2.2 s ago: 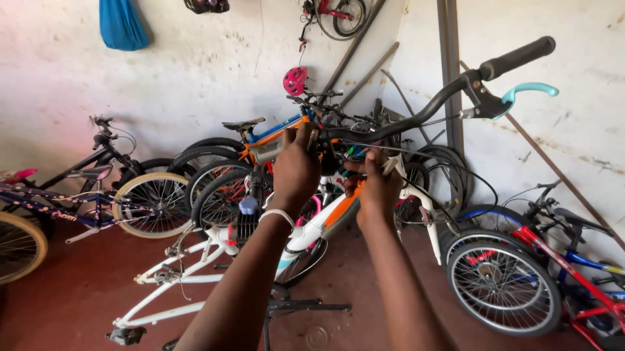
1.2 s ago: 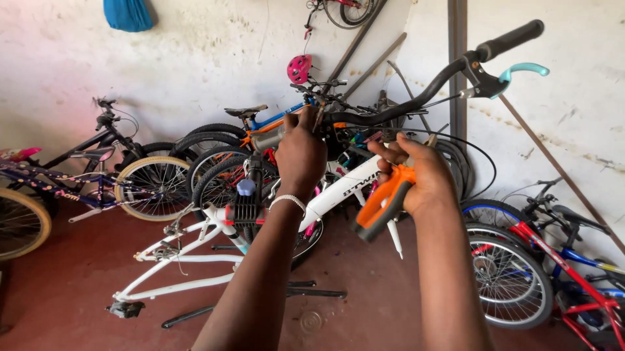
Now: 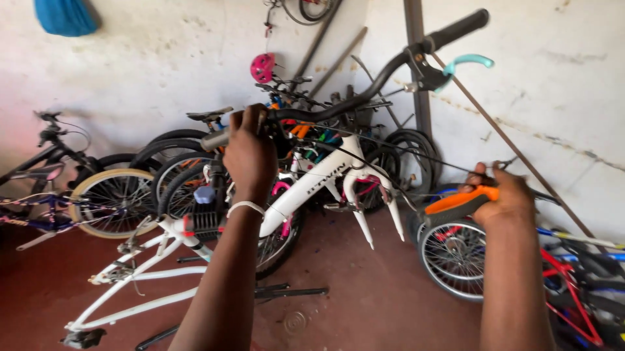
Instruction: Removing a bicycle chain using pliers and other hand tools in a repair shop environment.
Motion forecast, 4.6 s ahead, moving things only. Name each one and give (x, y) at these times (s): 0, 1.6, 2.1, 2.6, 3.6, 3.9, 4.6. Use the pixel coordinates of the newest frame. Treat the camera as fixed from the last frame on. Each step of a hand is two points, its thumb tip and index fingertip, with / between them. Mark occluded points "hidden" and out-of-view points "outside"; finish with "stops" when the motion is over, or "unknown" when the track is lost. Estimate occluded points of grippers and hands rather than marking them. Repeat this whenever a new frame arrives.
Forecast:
orange-handled pliers: (467, 200) hidden hidden hidden (146, 194) (136, 191) (132, 210)
black cable housing: (430, 159) (300, 218) (285, 228) (214, 240) (109, 232) (107, 225) (101, 263)
black handlebar with teal brake levers: (356, 101) (325, 110) (308, 110) (323, 114) (286, 112) stops
left hand: (259, 129)/(267, 113) (314, 205)/(330, 226) (298, 223)/(307, 233) (222, 245)/(226, 255) (83, 199)/(124, 210) (82, 202)/(125, 211) (91, 211)/(116, 213)

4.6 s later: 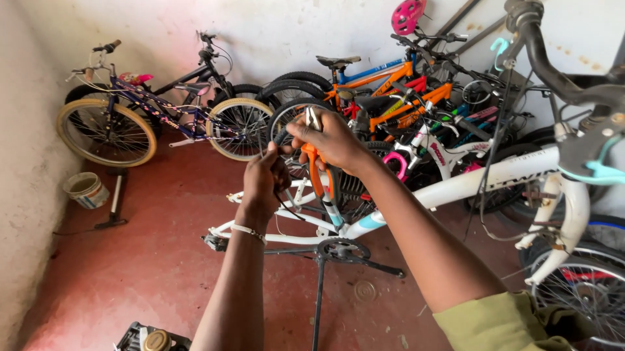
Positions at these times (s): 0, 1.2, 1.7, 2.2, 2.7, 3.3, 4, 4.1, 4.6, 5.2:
orange-handled pliers: (315, 154) (377, 252) (407, 262) (414, 283) outside outside outside outside outside outside
small silver wrench: hidden hidden (465, 240) (442, 282) (414, 349) outside outside outside outside outside
black cable housing: (281, 200) (363, 218) (407, 313) (376, 276) outside outside outside outside outside outside
black handlebar with teal brake levers: (557, 86) (555, 94) (534, 82) (534, 82) hidden hidden hidden hidden hidden hidden
left hand: (271, 142)/(289, 150) (370, 220)/(378, 235) (386, 239)/(422, 262) (395, 272)/(398, 274) outside outside outside outside outside outside
right hand: (289, 123)/(293, 132) (393, 185)/(386, 190) (465, 252)/(448, 245) (417, 296)/(411, 283) outside outside outside outside outside outside

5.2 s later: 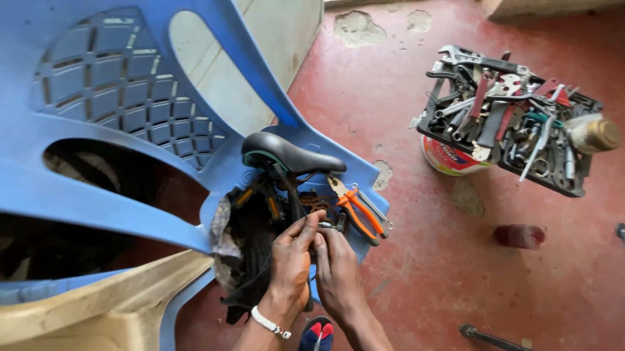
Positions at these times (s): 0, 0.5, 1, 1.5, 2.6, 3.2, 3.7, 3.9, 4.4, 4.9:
black cable housing: (317, 234) (339, 232) (360, 230) (284, 245) hidden hidden hidden hidden hidden outside
bicycle saddle with seatpost: (288, 164) (289, 161) (258, 186) (260, 173) (249, 182) (238, 194) (243, 202) stops
black cloth: (252, 258) (252, 258) (252, 258) (262, 268) (268, 267) (257, 270) (318, 262) (318, 259) (393, 206) (607, 84)
dirty white rag: (223, 237) (223, 237) (223, 237) (223, 237) (223, 237) (223, 237) (217, 264) (233, 255) (417, 228) (564, 85)
left hand: (316, 216)/(324, 212) (303, 246)/(299, 245) (238, 132)/(244, 129) (271, 152)/(244, 136) (214, 115)/(193, 134) (194, 150)/(192, 171) (239, 253)/(205, 271) (224, 262)/(222, 274) (371, 278)/(365, 253) (587, 107)/(567, 83)
right hand: (327, 226)/(325, 225) (324, 243)/(309, 248) (351, 238)/(331, 245) (262, 285)/(288, 254) (277, 284)/(289, 254) (270, 283)/(266, 277) (328, 290)/(325, 267) (321, 290)/(321, 265) (420, 241)/(417, 213) (563, 107)/(583, 91)

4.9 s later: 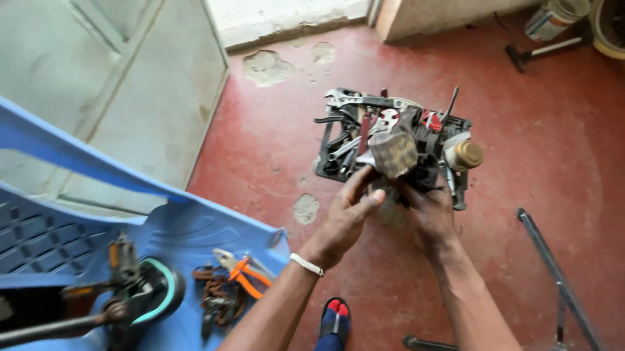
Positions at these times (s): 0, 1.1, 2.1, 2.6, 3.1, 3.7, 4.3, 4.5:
black cable housing: (449, 109) hidden (593, 197) (590, 221) stops
black cloth: (420, 151) (426, 134) stops
dirty white rag: (389, 156) (375, 144) stops
left hand: (385, 193)/(378, 164) (438, 160)/(450, 159) outside outside outside outside outside outside
right hand: (382, 184)/(395, 167) (425, 184)/(428, 182) (593, 197)/(597, 194) outside outside outside outside outside

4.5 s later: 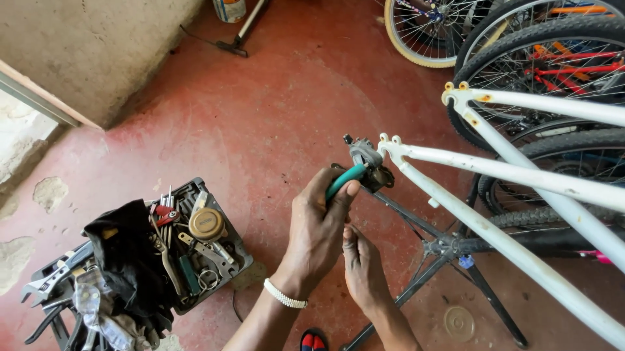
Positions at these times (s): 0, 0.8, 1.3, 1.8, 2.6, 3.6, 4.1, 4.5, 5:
teal T-handle hex key: (343, 181) (346, 195) (331, 195) (323, 192) (334, 188) (322, 192) (331, 194) stops
left hand: (356, 182)/(356, 186) (333, 200)/(346, 192) (344, 194)/(323, 188) (328, 195)/(328, 204) (326, 207)/(324, 194) (318, 197)/(294, 187) (318, 215)/(322, 194) (311, 197)/(311, 199) (301, 214)/(306, 200)
right hand: (347, 229)/(335, 245) (383, 220)/(385, 177) (353, 218)/(363, 194) (381, 186)/(354, 181) (460, 262)/(411, 256) (313, 201)/(305, 178) (337, 202)/(330, 197) (353, 238)/(337, 221) (315, 210)/(312, 190)

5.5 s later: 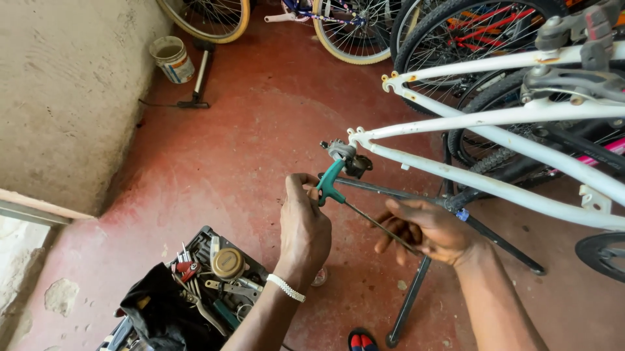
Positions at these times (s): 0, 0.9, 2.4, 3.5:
rear derailleur: (349, 158) (349, 158) (345, 159) (353, 228)
left hand: (310, 195)/(315, 186) (321, 213)/(312, 174) (323, 194)/(326, 171) (316, 212)/(333, 210)
right hand: (390, 201)/(369, 223) (321, 170)/(317, 179) (328, 175)/(324, 180) (362, 252)/(366, 224)

